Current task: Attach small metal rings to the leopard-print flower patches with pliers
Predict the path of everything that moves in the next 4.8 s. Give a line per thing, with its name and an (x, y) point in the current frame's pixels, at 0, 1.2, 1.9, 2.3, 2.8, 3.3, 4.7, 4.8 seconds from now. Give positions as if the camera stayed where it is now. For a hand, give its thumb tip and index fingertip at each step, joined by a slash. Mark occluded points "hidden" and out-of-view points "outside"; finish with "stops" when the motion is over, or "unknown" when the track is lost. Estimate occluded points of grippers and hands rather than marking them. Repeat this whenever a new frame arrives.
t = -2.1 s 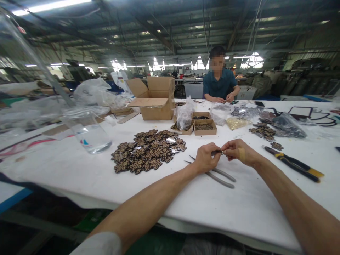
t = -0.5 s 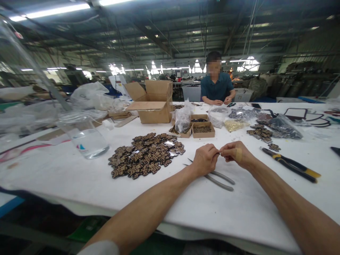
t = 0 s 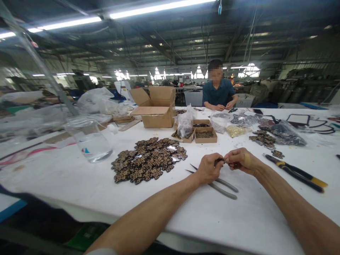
leopard-print flower patch: (219, 161) (215, 157) (211, 154) (210, 154) (212, 157) (214, 159) (216, 166) (214, 167)
left hand: (223, 163)/(225, 162) (219, 160)/(220, 160) (215, 156)/(216, 157) (215, 156)/(216, 157) (215, 158)/(217, 157) (218, 160)/(220, 159) (223, 163)/(222, 164) (222, 165)/(221, 165)
right hand: (227, 162)/(226, 160) (241, 147)/(240, 145) (249, 149)/(247, 147) (250, 153)/(250, 155) (247, 155)/(250, 157) (224, 159)/(226, 160) (223, 162)/(222, 164) (223, 163)/(224, 165)

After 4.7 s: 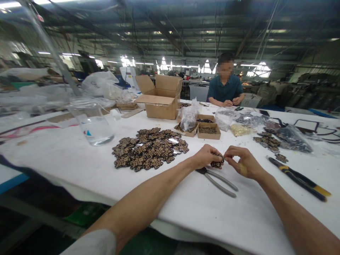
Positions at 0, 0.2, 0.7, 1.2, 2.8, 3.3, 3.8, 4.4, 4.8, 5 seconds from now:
leopard-print flower patch: (217, 162) (216, 163) (214, 163) (214, 161) (208, 152) (211, 149) (208, 143) (210, 145) (211, 146) (212, 150)
yellow and black pliers: (296, 176) (296, 176) (296, 176) (296, 176) hidden (242, 149) (234, 146) (229, 148) (232, 146) (236, 147)
small metal ring: (224, 158) (224, 159) (222, 159) (222, 157) hidden hidden hidden (216, 142) (216, 143) (218, 146)
left hand: (225, 161)/(224, 161) (225, 162)/(223, 162) (222, 161)/(220, 162) (219, 158)/(220, 159) (214, 149)/(213, 149) (217, 146)/(214, 148) (214, 145)/(215, 145) (215, 146)/(217, 145) (215, 147)/(217, 147) (217, 150)/(218, 150)

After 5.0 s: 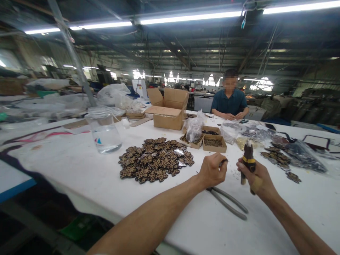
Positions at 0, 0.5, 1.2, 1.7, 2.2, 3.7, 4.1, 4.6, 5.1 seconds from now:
leopard-print flower patch: (222, 164) (228, 168) (225, 165) (224, 162) hidden (222, 155) (225, 157) (226, 160) (226, 161)
yellow and black pliers: (248, 162) (248, 166) (253, 168) (255, 163) (252, 169) (247, 165) stops
small metal ring: (228, 160) (232, 166) hidden hidden (236, 168) hidden hidden (231, 160) (232, 160)
left hand: (227, 165)/(228, 164) (230, 170)/(232, 169) (234, 172)/(236, 171) (229, 164)/(231, 163) (233, 170)/(236, 169) (226, 158)/(228, 156) (228, 161)/(231, 159) (230, 163)/(232, 162) (231, 165)/(233, 164)
right hand: (240, 165)/(241, 162) (234, 166)/(237, 165) (243, 171)/(241, 171) (244, 167)/(244, 159) (238, 169)/(239, 164) (240, 169)/(240, 165) (249, 170)/(245, 153) (253, 172)/(247, 151) (253, 172)/(245, 152)

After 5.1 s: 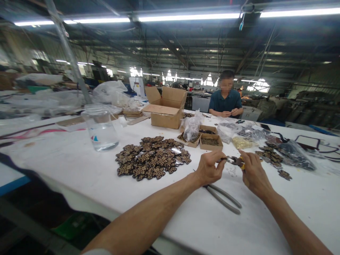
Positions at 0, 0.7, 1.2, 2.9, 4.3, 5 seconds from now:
leopard-print flower patch: (222, 159) (223, 162) (224, 163) (221, 166) (170, 152) hidden
leopard-print flower patch: (285, 175) (285, 175) (285, 175) (285, 175) (285, 175) (277, 159)
yellow and black pliers: (241, 164) (243, 166) (245, 167) (262, 160) hidden (285, 186)
left hand: (225, 163)/(227, 162) (226, 165)/(229, 165) (227, 166)/(229, 165) (228, 163)/(226, 162) (175, 145)/(171, 142) (214, 151)/(212, 148)
right hand: (247, 169)/(240, 151) (249, 166)/(243, 159) (250, 165)/(245, 163) (254, 159)/(253, 155) unknown

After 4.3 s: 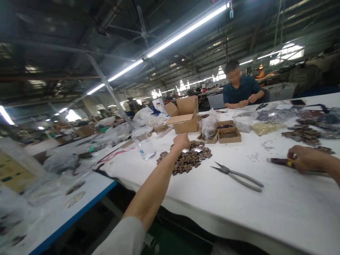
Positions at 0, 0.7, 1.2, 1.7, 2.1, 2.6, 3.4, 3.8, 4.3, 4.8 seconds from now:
leopard-print flower patch: (324, 150) (303, 133) (304, 140) (272, 145) (246, 149) (241, 150) (232, 149) stops
left hand: (188, 142)/(185, 141) (222, 140)/(221, 138) (222, 144)/(221, 143) (223, 147)/(223, 146) (233, 149)/(232, 148) (233, 149)/(229, 150) (232, 148)/(229, 146) (232, 150)/(229, 148) (229, 151)/(228, 152) (228, 151)/(228, 152)

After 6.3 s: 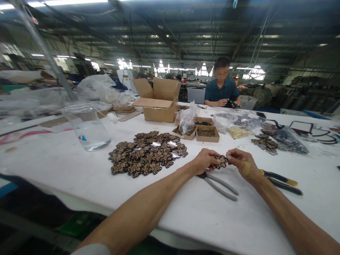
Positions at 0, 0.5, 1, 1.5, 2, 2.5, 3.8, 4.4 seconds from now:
leopard-print flower patch: (222, 161) (221, 160) (222, 161) (222, 161) (222, 163) (221, 168) (217, 157) (216, 155)
left hand: (221, 163)/(223, 159) (222, 162)/(223, 159) (222, 162)/(223, 159) (223, 162)/(224, 159) (224, 164)/(224, 160) (227, 163)/(223, 162) (221, 159)/(223, 158) (219, 156)/(220, 156)
right hand: (228, 158)/(227, 157) (229, 157)/(229, 155) (229, 158)/(228, 155) (229, 158)/(229, 158) (233, 160)/(232, 162) (233, 163)/(226, 163) (224, 156)/(227, 162) (237, 149)/(239, 152)

